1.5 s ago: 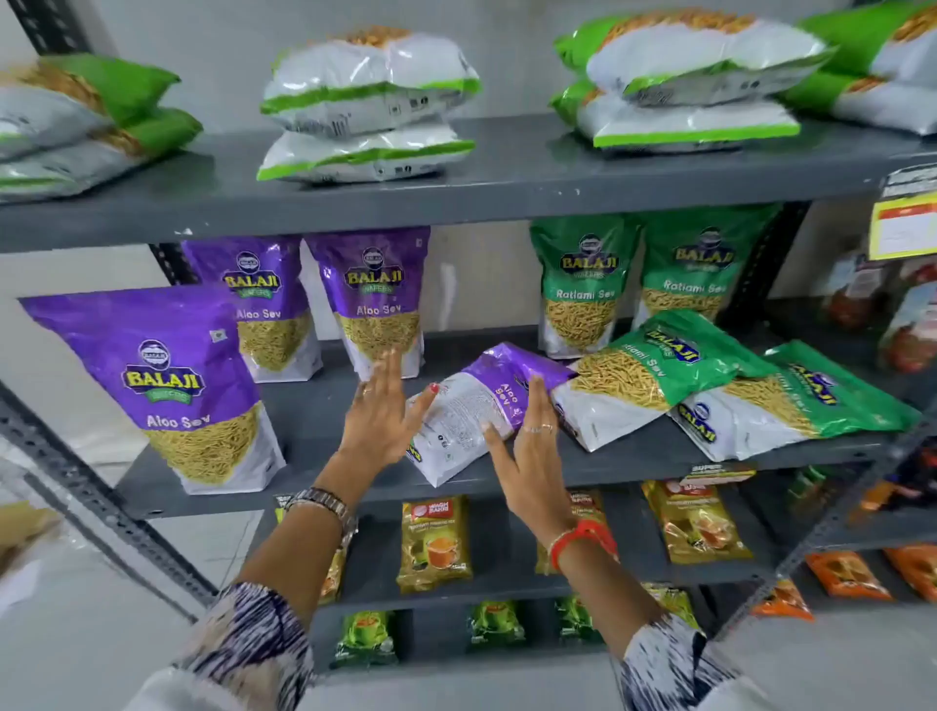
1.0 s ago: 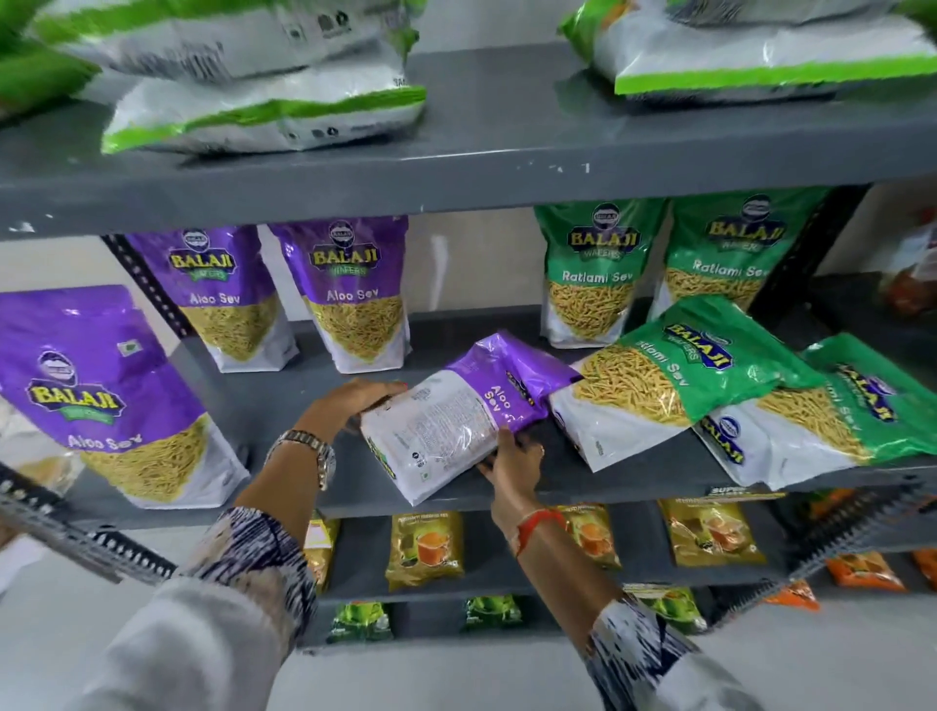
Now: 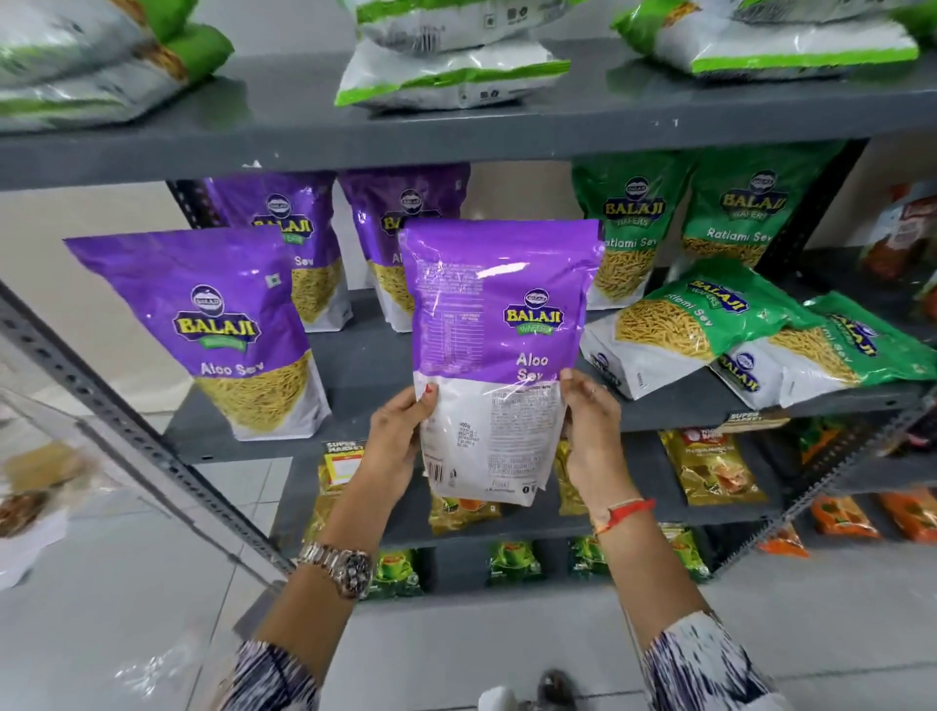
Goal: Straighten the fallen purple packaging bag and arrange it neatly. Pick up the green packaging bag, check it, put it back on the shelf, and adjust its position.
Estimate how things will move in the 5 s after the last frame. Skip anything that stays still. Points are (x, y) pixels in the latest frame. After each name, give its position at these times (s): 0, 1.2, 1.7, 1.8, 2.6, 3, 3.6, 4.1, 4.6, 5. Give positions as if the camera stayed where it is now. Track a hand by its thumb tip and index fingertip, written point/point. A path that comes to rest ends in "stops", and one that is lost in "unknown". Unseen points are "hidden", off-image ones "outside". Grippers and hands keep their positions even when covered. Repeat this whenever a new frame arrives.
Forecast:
purple Balaji Aloo Sev bag: (495, 359) (489, 371) (483, 346) (476, 338) (395, 331) stops
green Balaji Ratlami Sev bag: (691, 325) (691, 325) (691, 325) (691, 325) (691, 325) (691, 325) (682, 325) (696, 324) (751, 339) (711, 335)
left hand: (438, 392)/(449, 386) (435, 307)/(451, 315) (376, 322)/(411, 327) (420, 371)/(421, 373) (407, 401)/(350, 348) (455, 411)/(396, 392) (655, 286)/(634, 300) (651, 334)/(655, 347) (702, 401)/(701, 387) (662, 382)/(666, 371)
right hand: (559, 375)/(553, 374) (532, 382)/(502, 378) (512, 363)/(492, 359) (504, 354)/(489, 351) (421, 343)/(427, 337) (586, 371)/(593, 366) (662, 332)/(679, 337) (702, 362)/(714, 349) (793, 412)/(781, 373) (739, 394)/(741, 362)

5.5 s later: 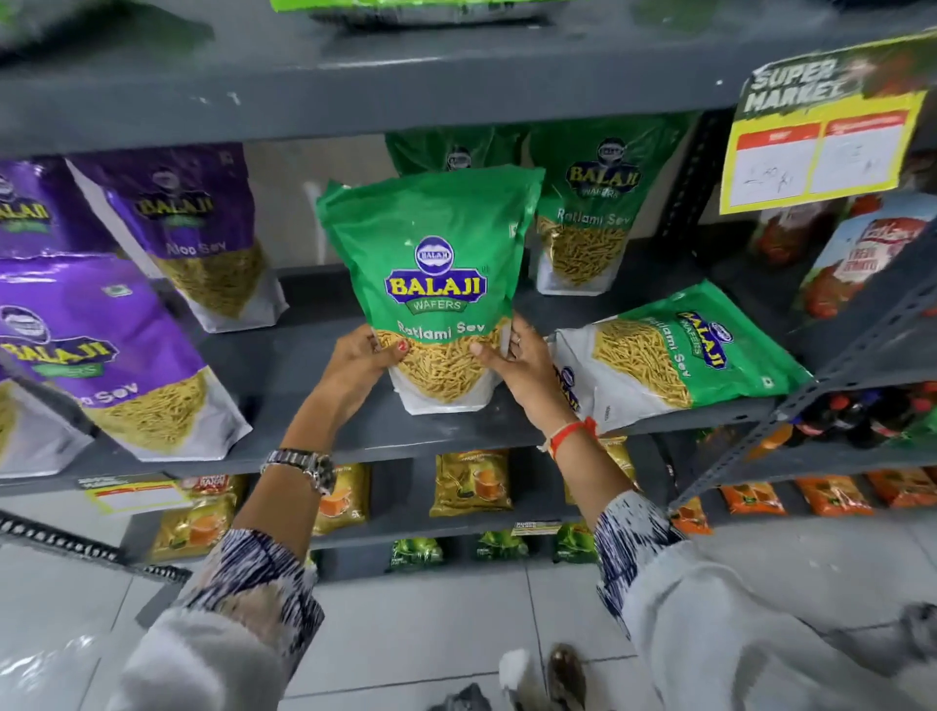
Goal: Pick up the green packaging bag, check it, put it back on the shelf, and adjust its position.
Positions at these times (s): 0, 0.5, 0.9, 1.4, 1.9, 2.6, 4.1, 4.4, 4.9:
green Balaji Ratlami Sev bag: (438, 298) (440, 296) (440, 296) (440, 296) (440, 296) (440, 296) (440, 296) (441, 307) (463, 309)
green Balaji Ratlami Sev bag: (671, 361) (671, 361) (641, 363) (651, 365) (631, 401) (634, 306) (629, 330) stops
left hand: (411, 353)/(412, 329) (525, 337)/(529, 338) (638, 314)/(622, 320) (625, 373)/(619, 386) (565, 479)/(579, 491) (595, 364)/(594, 353) (417, 362)/(378, 367) (396, 330)/(383, 328) (427, 350)/(414, 330)
right hand: (470, 348)/(486, 312) (665, 370)/(679, 346) (657, 381)/(664, 408) (702, 397)/(695, 406) (749, 505)/(729, 474) (709, 348)/(713, 332) (523, 386)/(540, 355) (473, 363)/(490, 334) (487, 356)/(515, 326)

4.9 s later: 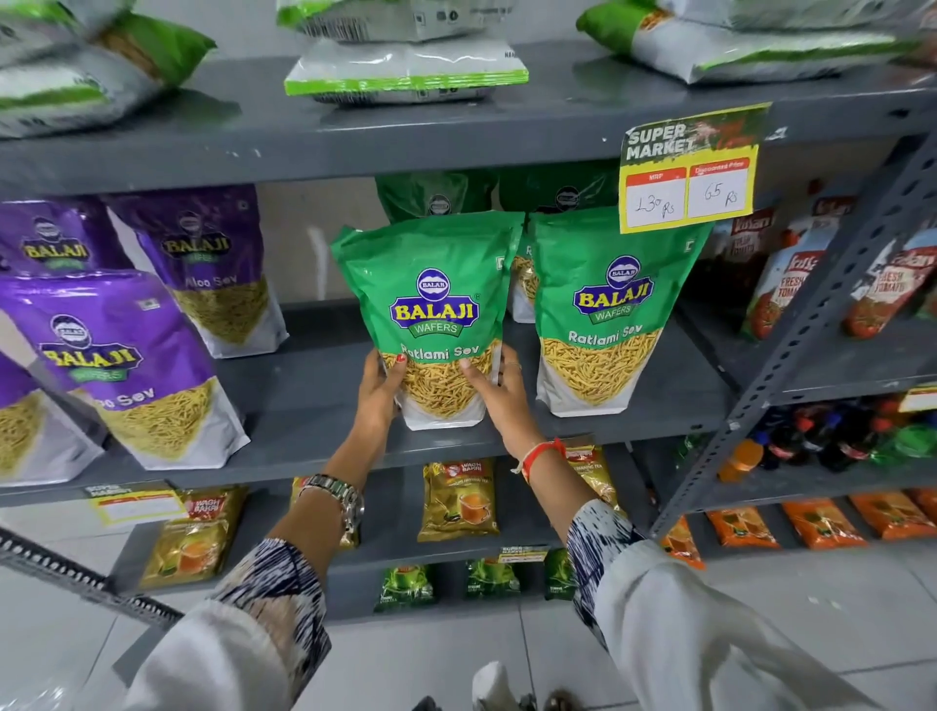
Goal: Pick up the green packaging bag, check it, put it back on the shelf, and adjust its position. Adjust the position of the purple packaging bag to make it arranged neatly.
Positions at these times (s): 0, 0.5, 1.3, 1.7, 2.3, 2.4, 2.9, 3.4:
purple Balaji Aloo Sev bag: (120, 374) (120, 374) (94, 378) (108, 370) (146, 364) (141, 364) (173, 360) (173, 360)
left hand: (407, 360)/(397, 344) (385, 355)/(372, 342) (102, 421)/(92, 412) (113, 425)/(115, 409) (116, 429)/(124, 426) (116, 429)/(124, 426) (54, 450)/(62, 439) outside
right hand: (459, 363)/(486, 340) (465, 371)/(506, 352) (186, 415)/(219, 391) (192, 383)/(221, 372) (210, 344)/(208, 349) (203, 344)/(199, 347) (187, 404)/(223, 390) (3, 449)/(89, 416)

